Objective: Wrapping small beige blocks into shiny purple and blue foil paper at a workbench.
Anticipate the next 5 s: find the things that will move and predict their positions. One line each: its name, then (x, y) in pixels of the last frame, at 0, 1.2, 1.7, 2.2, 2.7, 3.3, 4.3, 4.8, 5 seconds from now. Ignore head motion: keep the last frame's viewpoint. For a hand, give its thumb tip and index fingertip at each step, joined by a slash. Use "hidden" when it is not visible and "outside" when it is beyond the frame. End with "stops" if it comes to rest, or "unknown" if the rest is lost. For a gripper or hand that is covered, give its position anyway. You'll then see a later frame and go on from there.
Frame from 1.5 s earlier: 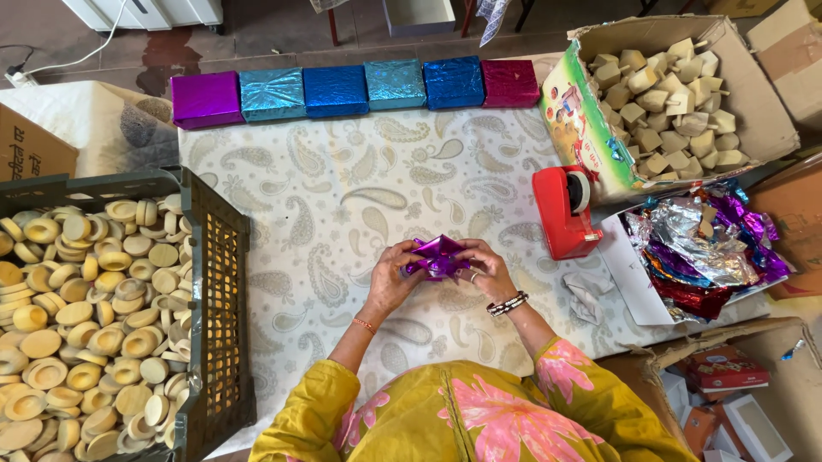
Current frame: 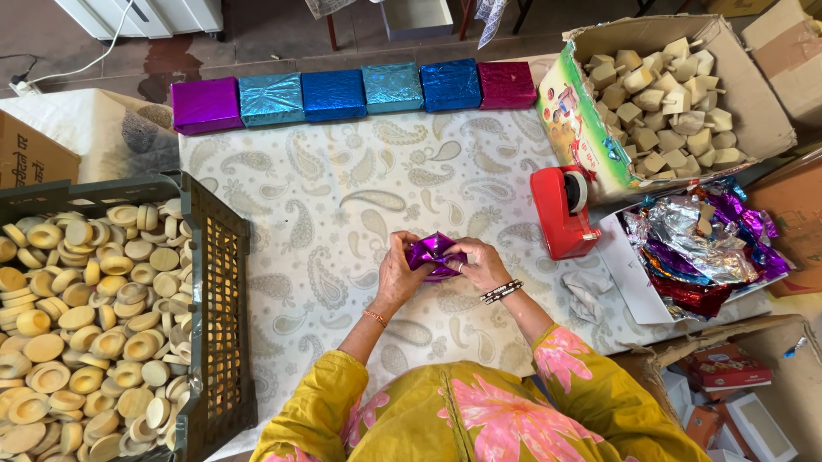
left hand: (434, 264)/(412, 240) (414, 264)/(416, 240) (420, 260)/(426, 247) (417, 260)/(428, 251) stops
right hand: (447, 264)/(446, 253) (450, 258)/(446, 250) (450, 259)/(445, 251) (457, 263)/(446, 250) (466, 266)/(470, 256) (461, 261)/(467, 253) (456, 261)/(448, 254) (441, 273)/(448, 255) (445, 266)/(448, 253)

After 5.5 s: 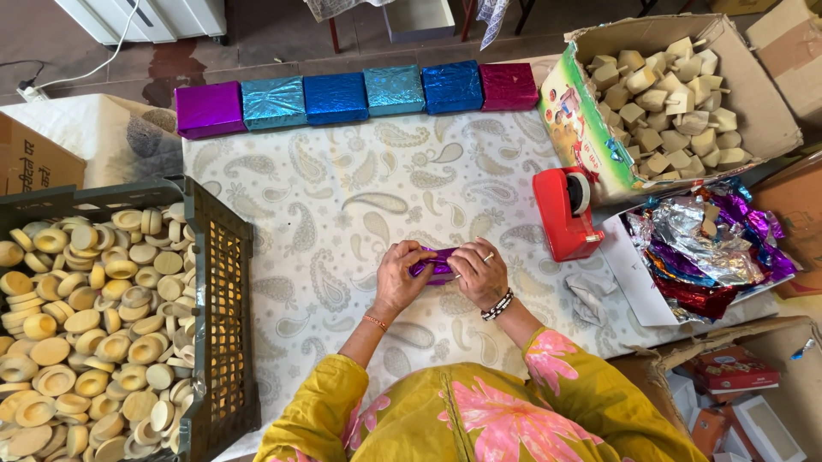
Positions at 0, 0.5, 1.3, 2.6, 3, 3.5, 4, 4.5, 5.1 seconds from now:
right hand: (455, 262)/(452, 257) (457, 271)/(452, 263) (453, 275)/(445, 252) (457, 267)/(451, 260) (470, 271)/(462, 263) (477, 259)/(472, 239) (469, 256)/(461, 240) (459, 260)/(456, 242) (454, 271)/(449, 250)

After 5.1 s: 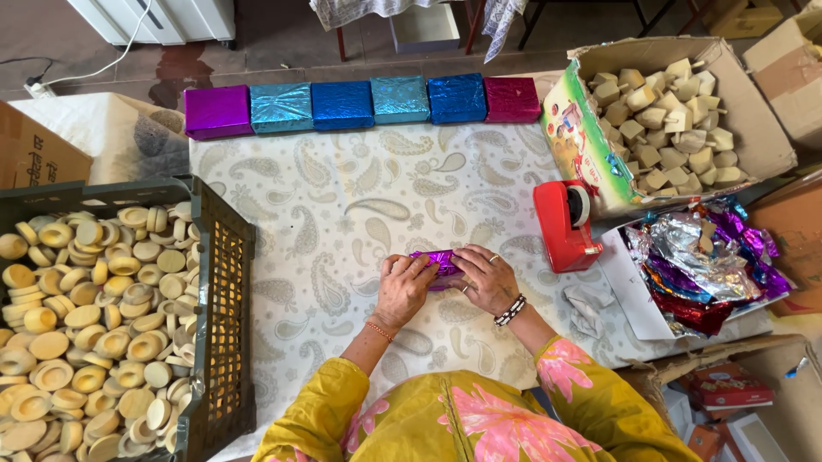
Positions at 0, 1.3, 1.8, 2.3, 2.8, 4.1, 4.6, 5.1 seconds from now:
box in shiny purple foil: (438, 268) (440, 249) stops
left hand: (426, 278)/(435, 266) (426, 250)/(436, 233) (428, 248)/(436, 228) (427, 252)/(435, 238) (426, 254)/(437, 239) (423, 257)/(432, 242) stops
right hand: (456, 278)/(452, 257) (470, 246)/(454, 231) (470, 247)/(453, 233) (467, 252)/(454, 238) (458, 257)/(454, 247) (585, 234)/(588, 237) (589, 237)/(588, 233) (591, 248)/(595, 245)

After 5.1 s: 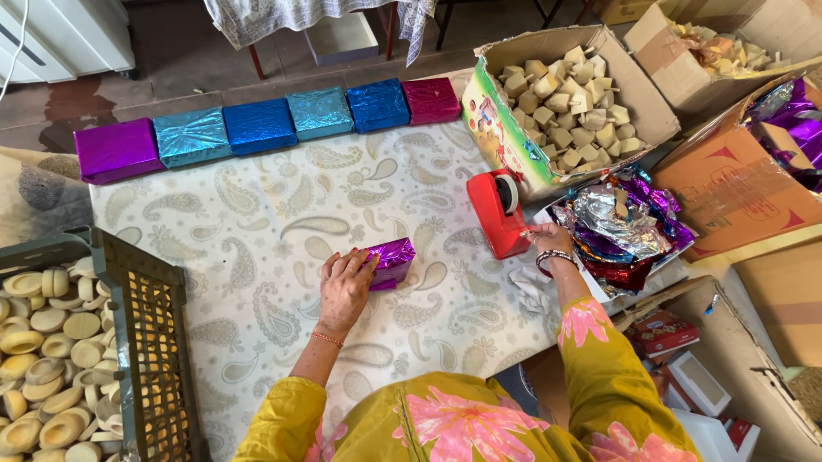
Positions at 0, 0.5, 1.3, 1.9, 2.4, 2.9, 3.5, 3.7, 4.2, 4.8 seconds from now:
strip of clear tape: (520, 226) (521, 226) (532, 252) (424, 253) (391, 256) (388, 257) hidden hidden hidden hidden
left hand: (367, 273)/(374, 257) (368, 272)/(373, 257) (368, 275)/(375, 257) (367, 279)/(376, 260) (368, 282)/(375, 261) (369, 282)/(375, 259) (368, 281)/(375, 260) (367, 280)/(374, 260) (374, 278)/(372, 250) (371, 276)/(354, 247)
right hand: (528, 233)/(531, 230) (527, 237)/(534, 233) (532, 248)/(545, 247) (430, 252)/(445, 247) (394, 259)/(405, 250) (397, 257)/(404, 245) (405, 269)/(412, 257) (411, 270)/(421, 260) (443, 283)/(445, 279) (438, 291)/(437, 289)

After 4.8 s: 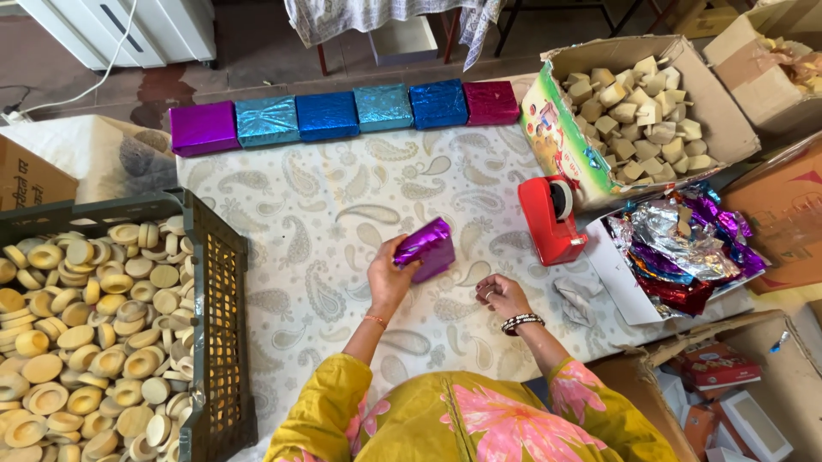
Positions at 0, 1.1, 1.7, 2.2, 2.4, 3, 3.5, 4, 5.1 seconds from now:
box in shiny purple foil: (425, 250) (434, 255) (433, 266) (432, 268) (433, 268) (438, 272) (437, 271) (440, 271) (438, 280)
left hand: (420, 265)/(407, 235) (402, 281)/(386, 261) (412, 291)/(398, 257) (413, 291)/(402, 270) (418, 290)/(406, 269) (437, 265)/(430, 247) (424, 244)/(427, 235) (417, 292)/(419, 281) (456, 265)/(457, 268)
right hand: (482, 289)/(480, 287) (456, 273)/(458, 255) (453, 288)/(452, 258) (456, 286)/(463, 263) (454, 287)/(461, 263) (453, 292)/(456, 256) (454, 290)/(456, 263) (453, 292)/(456, 262) (447, 293)/(450, 261)

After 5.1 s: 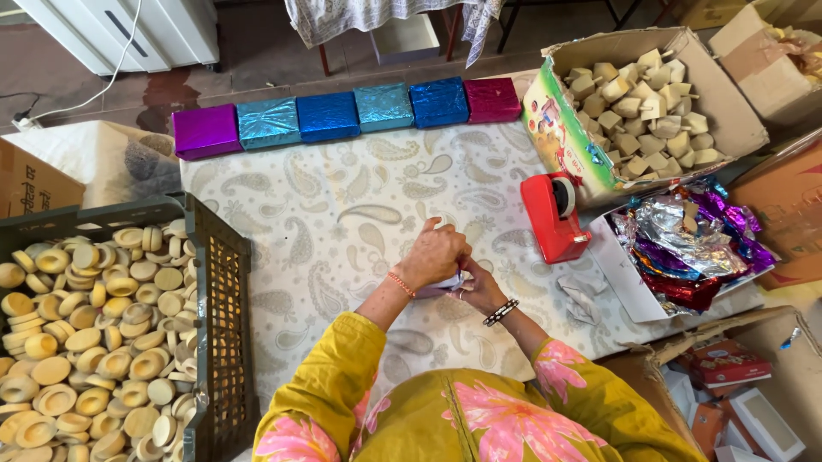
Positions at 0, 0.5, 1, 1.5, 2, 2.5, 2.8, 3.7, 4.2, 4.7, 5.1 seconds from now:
box in shiny purple foil: (441, 278) (439, 223) (432, 212) (436, 208) (438, 207) (439, 210) stops
left hand: (458, 263)/(458, 266) (394, 240)/(389, 217) (403, 239)/(388, 207) (419, 219)/(405, 203) (429, 225)/(420, 206) (429, 229)/(428, 212) (432, 229)/(431, 213) (452, 229)/(431, 207) (434, 224)/(429, 214) stops
right hand: (450, 292)/(452, 260) (460, 242)/(458, 214) (453, 231)/(449, 202) (459, 223)/(462, 202) (466, 220)/(462, 199) (468, 222)/(459, 200) (462, 220)/(456, 201) (450, 212)/(453, 198) (459, 223)/(457, 199) (461, 224)/(454, 206) (453, 221)/(452, 205)

